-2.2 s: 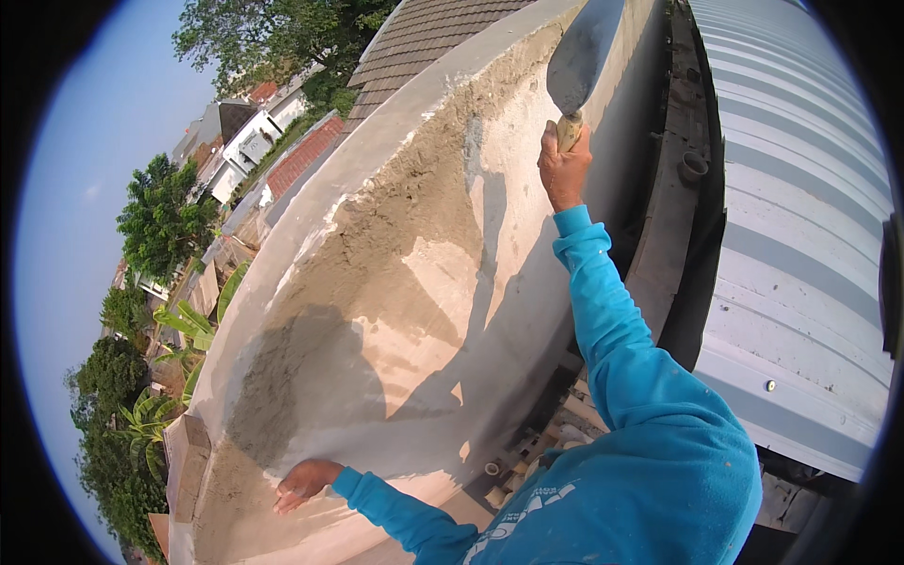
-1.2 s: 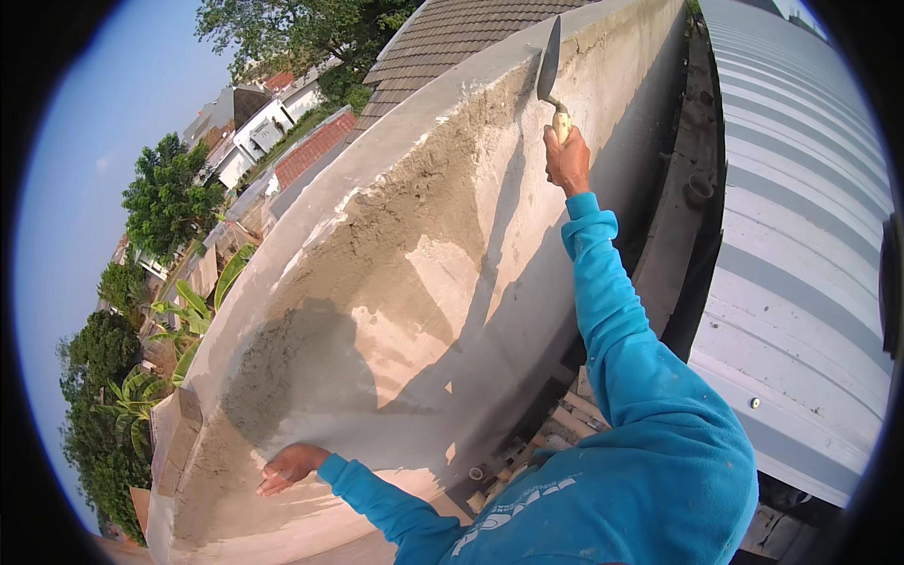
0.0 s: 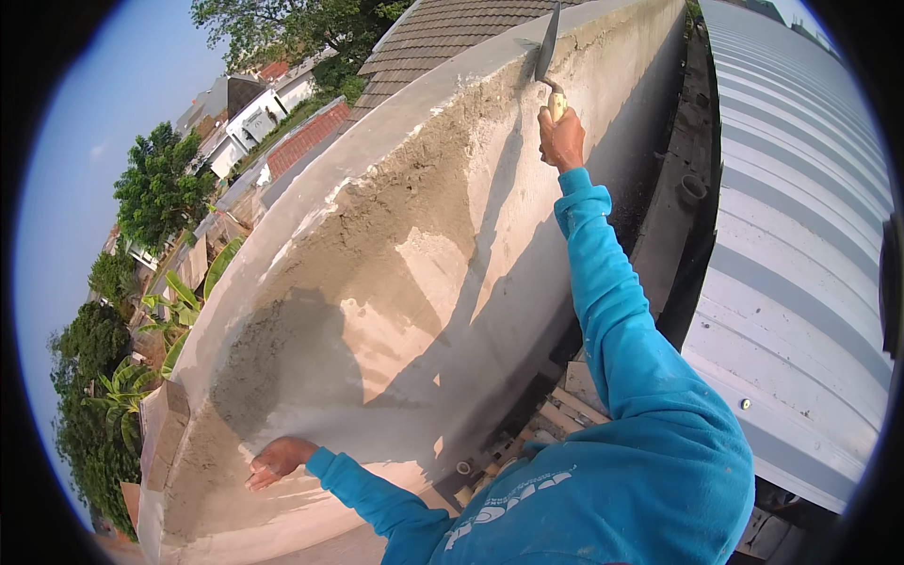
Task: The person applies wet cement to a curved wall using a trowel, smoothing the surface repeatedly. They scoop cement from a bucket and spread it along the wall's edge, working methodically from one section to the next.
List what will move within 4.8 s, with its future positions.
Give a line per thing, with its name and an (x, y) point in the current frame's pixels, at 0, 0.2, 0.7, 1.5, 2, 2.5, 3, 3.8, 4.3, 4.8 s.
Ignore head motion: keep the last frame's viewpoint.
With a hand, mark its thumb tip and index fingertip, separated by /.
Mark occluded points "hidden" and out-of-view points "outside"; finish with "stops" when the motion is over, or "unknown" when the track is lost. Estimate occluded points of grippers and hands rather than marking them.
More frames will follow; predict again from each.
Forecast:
metal trowel with wooden handle: (545, 64) (590, 49) (566, 57) (571, 52) (596, 34) (596, 24) (585, 48) (579, 57) (602, 50) (581, 52)
left hand: (250, 457)/(245, 471) (251, 453)/(245, 470) (251, 456)/(247, 475) (254, 460)/(250, 477) (257, 465)/(258, 469) (255, 460)/(256, 465) (257, 458)/(258, 464) (253, 445)/(254, 449) (251, 461)/(250, 467) (252, 453)/(249, 460)
right hand: (543, 109)/(554, 119) (555, 105)/(566, 114) (560, 93)/(571, 106) (568, 80)/(575, 94) (582, 68)/(588, 85) (587, 59)/(588, 78) (585, 66)/(585, 84) (584, 81)/(583, 97) (575, 84)/(573, 100) (579, 75)/(577, 90)

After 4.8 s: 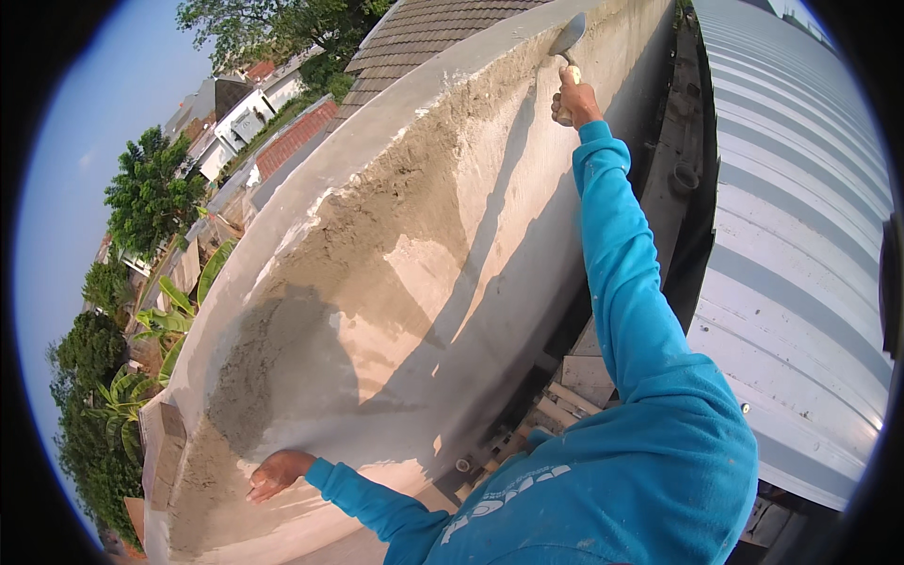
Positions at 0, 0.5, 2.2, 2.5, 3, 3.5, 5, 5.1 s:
metal trowel with wooden handle: (565, 44) (585, 16) (584, 33) (588, 34) (545, 56) (540, 58) (524, 78) (544, 73)
right hand: (563, 68)/(561, 83) (563, 52)/(564, 68) (541, 86)/(543, 104) (553, 80)/(553, 97) (540, 92)/(542, 107) (524, 104)/(534, 118) (521, 124)/(527, 139) (529, 118)/(533, 133)

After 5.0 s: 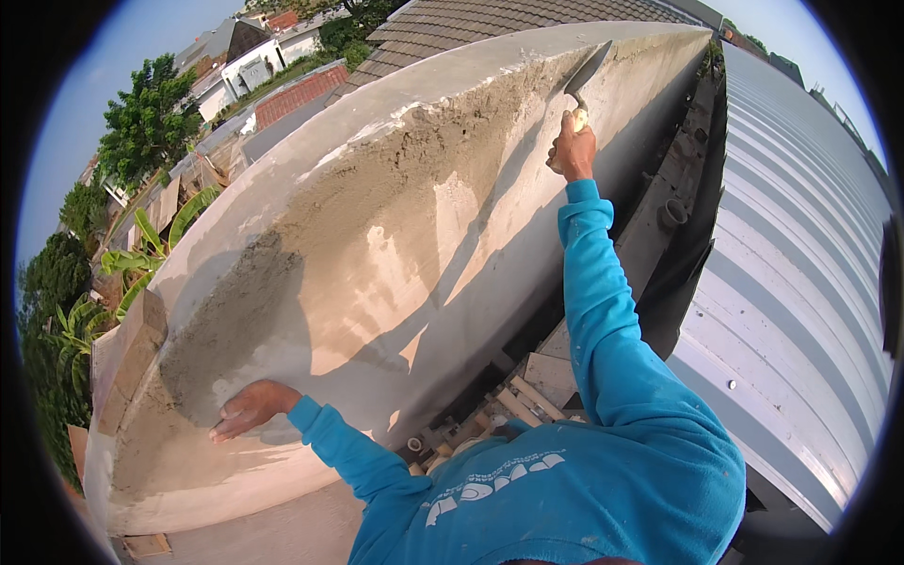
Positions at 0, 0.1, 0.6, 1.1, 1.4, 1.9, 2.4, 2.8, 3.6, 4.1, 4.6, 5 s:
metal trowel with wooden handle: (581, 79) (599, 80) (587, 82) (578, 94) (567, 94) (569, 117) (556, 155) (525, 373) (551, 262) (659, 100) (678, 58) (651, 50)
left hand: (223, 402)/(211, 428) (221, 409)/(212, 431) (222, 407)/(214, 430) (223, 408)/(215, 430) (223, 411)/(215, 432) (224, 414)/(218, 433) (234, 409)/(223, 431) (241, 414)/(227, 436) (239, 400)/(219, 428) (332, 315)/(256, 336) (349, 271)/(294, 305) (352, 272)/(298, 304)
right hand: (567, 116)/(568, 131) (576, 113)/(575, 127) (579, 105)/(576, 120) (561, 125)/(562, 141) (557, 129)/(559, 145) (558, 148)/(557, 162) (552, 185)/(553, 206) (518, 399)/(520, 405) (532, 306)/(539, 308) (610, 121)/(610, 131) (631, 82)/(637, 89) (623, 81)/(628, 88)

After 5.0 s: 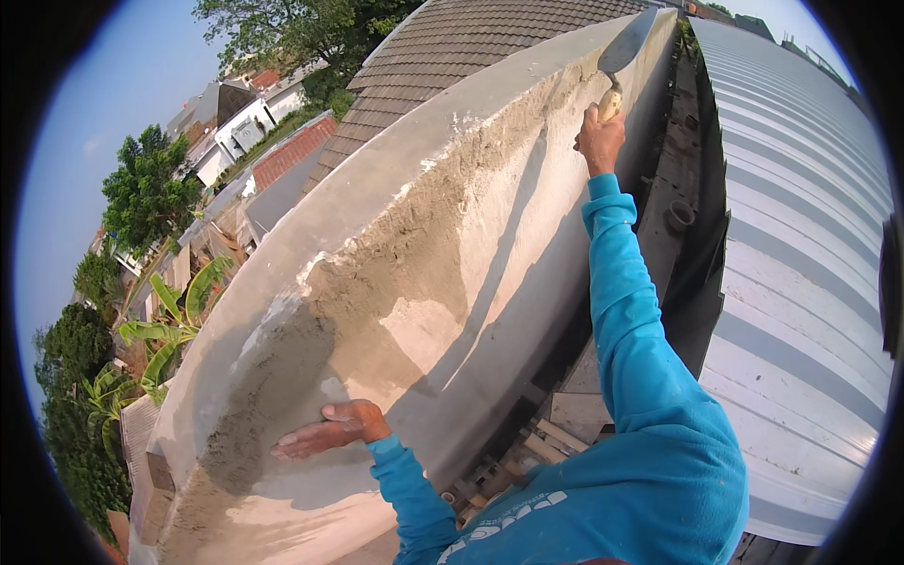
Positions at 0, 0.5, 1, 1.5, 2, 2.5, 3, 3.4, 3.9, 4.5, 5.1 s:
metal trowel with wooden handle: (617, 58) (609, 66) (621, 68) (602, 71) (604, 70) (592, 73) (623, 227) (597, 109) (621, 81) (598, 67) (575, 82)
right hand: (591, 105)/(599, 111) (589, 107)/(592, 118) (591, 112)/(596, 120) (586, 115)/(589, 122) (586, 109)/(591, 117) (572, 116)/(576, 123) (561, 157)/(565, 161) (579, 153)/(584, 157) (579, 129)/(585, 137) (574, 117)/(582, 125) (565, 132)/(574, 138)

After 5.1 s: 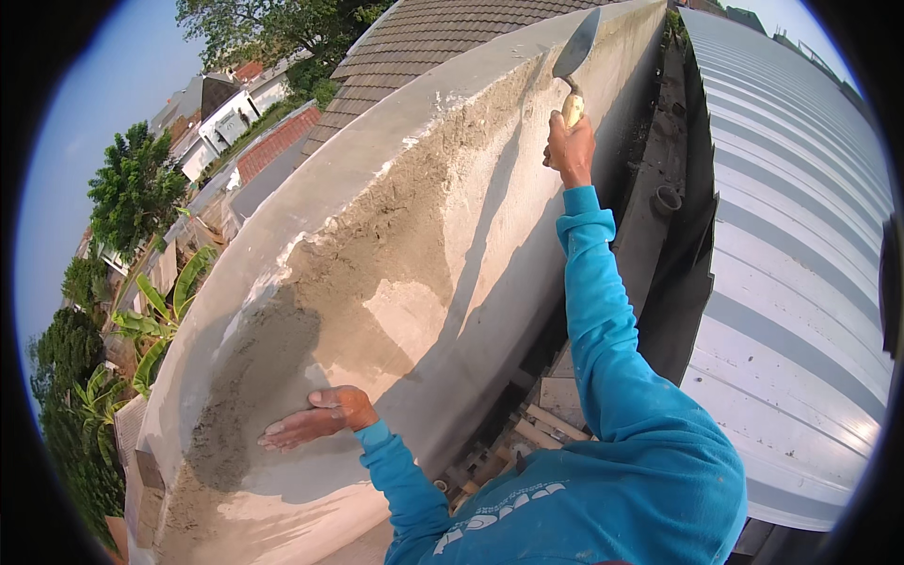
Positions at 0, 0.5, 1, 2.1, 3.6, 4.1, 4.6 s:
metal trowel with wooden handle: (569, 62) (574, 63) (601, 53) (562, 76) (577, 54) (606, 40) (582, 47)
right hand: (558, 112)/(568, 118) (560, 109)/(569, 117) (558, 114)/(570, 121) (550, 126)/(561, 132) (560, 105)/(568, 114) (579, 88)/(587, 94) (570, 99)/(577, 108)

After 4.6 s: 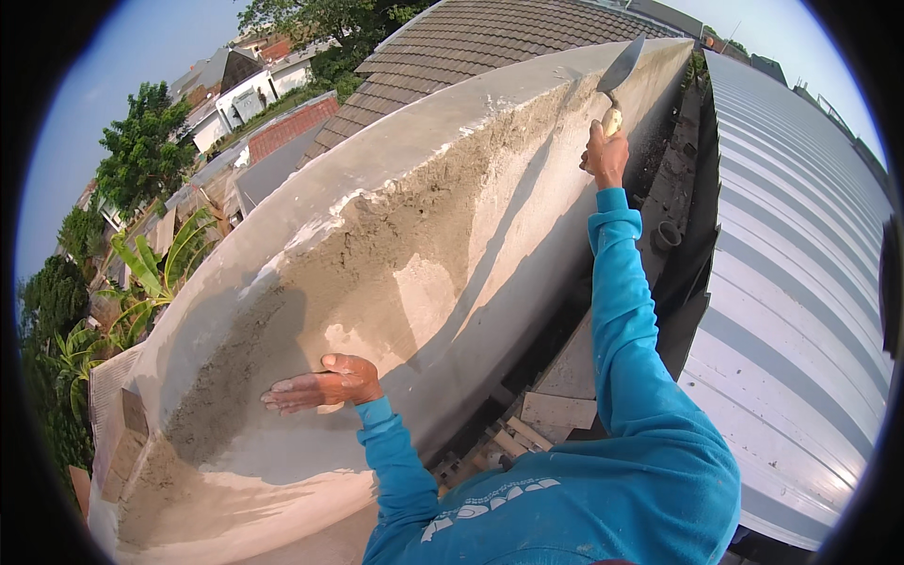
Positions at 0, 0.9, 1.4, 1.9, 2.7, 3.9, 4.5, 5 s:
metal trowel with wooden handle: (613, 78) (610, 87) (656, 88) (597, 88) (614, 80) (594, 101) (619, 81) (606, 101)
right hand: (595, 123)/(600, 132) (596, 123)/(598, 131) (605, 118)/(605, 129) (587, 132)/(593, 139) (583, 128)/(591, 137) (573, 148)/(579, 155) (577, 131)/(585, 138) (586, 141)/(590, 150)

